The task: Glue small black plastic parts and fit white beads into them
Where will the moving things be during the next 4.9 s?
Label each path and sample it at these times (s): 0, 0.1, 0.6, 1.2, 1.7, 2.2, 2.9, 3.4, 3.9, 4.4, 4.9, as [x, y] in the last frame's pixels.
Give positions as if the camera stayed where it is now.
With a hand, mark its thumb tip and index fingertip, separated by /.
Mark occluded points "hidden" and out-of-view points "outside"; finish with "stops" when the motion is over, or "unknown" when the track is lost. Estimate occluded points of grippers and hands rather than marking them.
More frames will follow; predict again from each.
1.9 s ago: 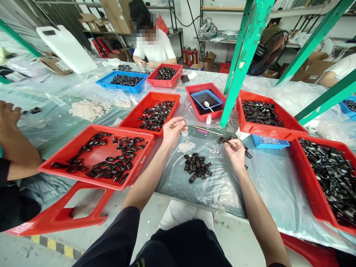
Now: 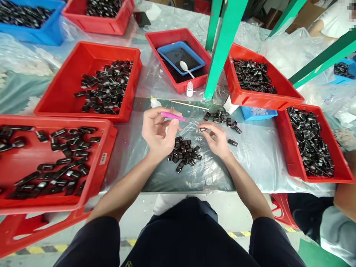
pink-handled pick tool: [175, 117] [178, 123] [182, 120] [189, 130] [173, 116] [180, 116] [176, 121] [173, 113] [179, 116] [182, 117] [183, 118]
small black plastic shell: [203, 129] [203, 130] [203, 129] [201, 130] [203, 128] [205, 128] [199, 130] [197, 130] stops
left hand: [179, 120]/[169, 111] [182, 125]/[174, 117] [187, 127]/[179, 117] [190, 133]/[191, 126] [179, 122]/[168, 112] [187, 121]/[179, 115] [182, 125]/[174, 116] [178, 117]/[171, 109] [182, 118]/[176, 112] [185, 118]/[179, 113] [186, 120]/[180, 115]
right hand: [202, 130]/[196, 129] [201, 130]/[196, 129] [199, 132]/[195, 128] [198, 133]/[195, 130] [199, 130]/[196, 128] [203, 129]/[197, 127] [197, 134]/[194, 128] [196, 135]/[193, 127] stops

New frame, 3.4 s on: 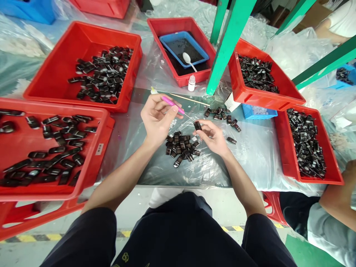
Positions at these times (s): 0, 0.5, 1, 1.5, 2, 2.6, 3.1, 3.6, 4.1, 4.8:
pink-handled pick tool: [175, 106] [187, 111] [192, 112] [193, 113] [193, 113] [184, 106] [185, 108] [181, 106] [195, 122] [192, 129]
small black plastic shell: [197, 125] [196, 127] [196, 127] [196, 127] [196, 128] [199, 125] [199, 126] [200, 125] [207, 121] [211, 118]
left hand: [179, 110]/[173, 102] [183, 112]/[178, 105] [186, 112]/[180, 107] [187, 114]/[182, 109] [188, 114]/[182, 109] [180, 107]/[174, 103] [183, 109]/[176, 105] [178, 107]/[173, 102] [192, 122]/[195, 120] [194, 139]/[196, 142]
right hand: [196, 131]/[193, 122] [195, 133]/[192, 121] [195, 133]/[193, 122] [196, 133]/[193, 122] [196, 133]/[192, 122] [197, 129]/[198, 126] [197, 129]/[199, 126] [197, 129]/[200, 126] [204, 124]/[207, 121] [206, 121]/[210, 120]

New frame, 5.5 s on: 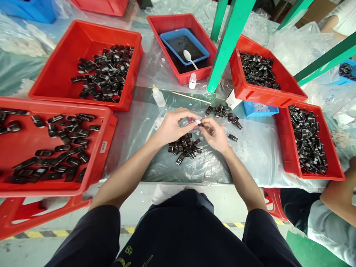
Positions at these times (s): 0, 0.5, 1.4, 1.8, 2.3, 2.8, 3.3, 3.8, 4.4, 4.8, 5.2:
left hand: [198, 123]/[198, 122] [196, 124]/[197, 124] [197, 126]/[200, 119] [197, 129]/[201, 122] [197, 127]/[200, 124] [197, 127]/[202, 114] [198, 120]/[196, 107] [200, 123]/[196, 118] [206, 131]/[197, 126] [206, 131]/[197, 127] [204, 128]/[197, 124]
right hand: [199, 127]/[200, 125] [199, 127]/[199, 126] [202, 125]/[202, 123] [201, 126]/[199, 124] [201, 127]/[200, 125] [200, 126]/[199, 123] [201, 127]/[195, 120] [208, 120]/[199, 117] [209, 120]/[202, 121] [209, 120]/[203, 122] [206, 122]/[202, 122]

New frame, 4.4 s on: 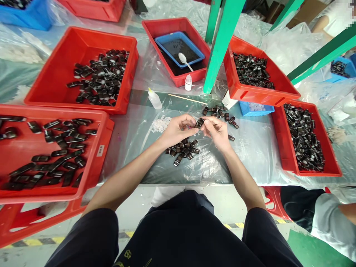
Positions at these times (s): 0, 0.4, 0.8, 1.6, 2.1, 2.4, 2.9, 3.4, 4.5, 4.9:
pink-handled pick tool: hidden hidden hidden [185, 111] [171, 104] [174, 106] [177, 107] stops
left hand: [201, 131]/[193, 127] [202, 132]/[194, 128] [200, 128]/[193, 125] [186, 114]/[186, 113] [178, 106]/[172, 102] [181, 108]/[175, 104] [183, 110]/[177, 107] [183, 109]/[177, 106] [184, 110]/[178, 106] [185, 111]/[178, 107]
right hand: [204, 120]/[198, 121] [204, 120]/[199, 123] [201, 123]/[199, 123] [204, 119]/[201, 117] [198, 125]/[194, 122] [198, 125]/[193, 123] [197, 126]/[191, 124] [198, 125]/[191, 123] [200, 124]/[194, 121] [202, 123]/[196, 118]

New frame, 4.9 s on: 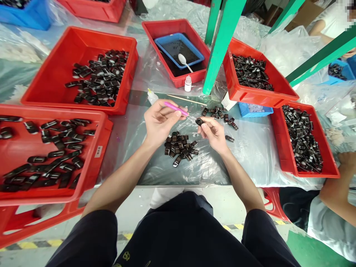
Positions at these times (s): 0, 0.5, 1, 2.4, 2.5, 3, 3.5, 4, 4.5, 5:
pink-handled pick tool: [177, 110] [178, 110] [177, 110] [173, 105] [172, 105] [176, 106] [185, 119] stops
small black plastic shell: [200, 122] [200, 122] [199, 123] [197, 123] [197, 123] [200, 120] [207, 115] [197, 121] [202, 118] [202, 117]
left hand: [184, 112]/[177, 108] [184, 112]/[177, 107] [183, 111]/[177, 108] [178, 105]/[174, 104] [177, 104]/[173, 104] [182, 110]/[179, 108] [185, 118]/[189, 113] [191, 119]/[191, 110] [193, 128]/[195, 128] [195, 133]/[196, 135]
right hand: [202, 124]/[196, 119] [201, 125]/[196, 120] [201, 126]/[195, 121] [196, 128]/[192, 120] [198, 128]/[194, 120] [200, 124]/[200, 121] [206, 117]/[208, 115] [196, 125]/[198, 121] [200, 121]/[202, 119] [201, 120]/[202, 119]

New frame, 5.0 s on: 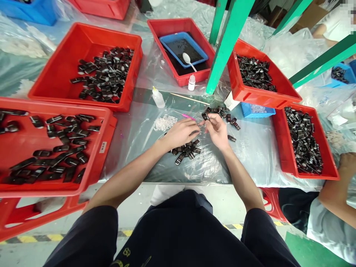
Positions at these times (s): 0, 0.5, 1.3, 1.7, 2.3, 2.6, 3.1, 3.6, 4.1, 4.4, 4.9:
small black plastic shell: [205, 116] [199, 121] [199, 124] [199, 123] [200, 124] [200, 124] [200, 124] [215, 117] [208, 127] [202, 124] [207, 118]
left hand: [198, 132]/[199, 134] [197, 118]/[195, 116] [199, 118]/[195, 116] [197, 118]/[194, 116] [199, 120]/[196, 118] [199, 120]/[195, 118] [200, 121]/[197, 119] [202, 134]/[201, 132] [201, 138]/[201, 138] [202, 129]/[199, 123] [195, 140]/[192, 142]
right hand: [204, 119]/[205, 118] [198, 125]/[198, 123] [197, 129]/[196, 124] [197, 129]/[196, 124] [199, 130]/[198, 125] [199, 130]/[198, 124] [199, 130]/[199, 125] [212, 116]/[210, 119] [208, 116]/[207, 129] [201, 125]/[202, 132] [212, 114]/[213, 126]

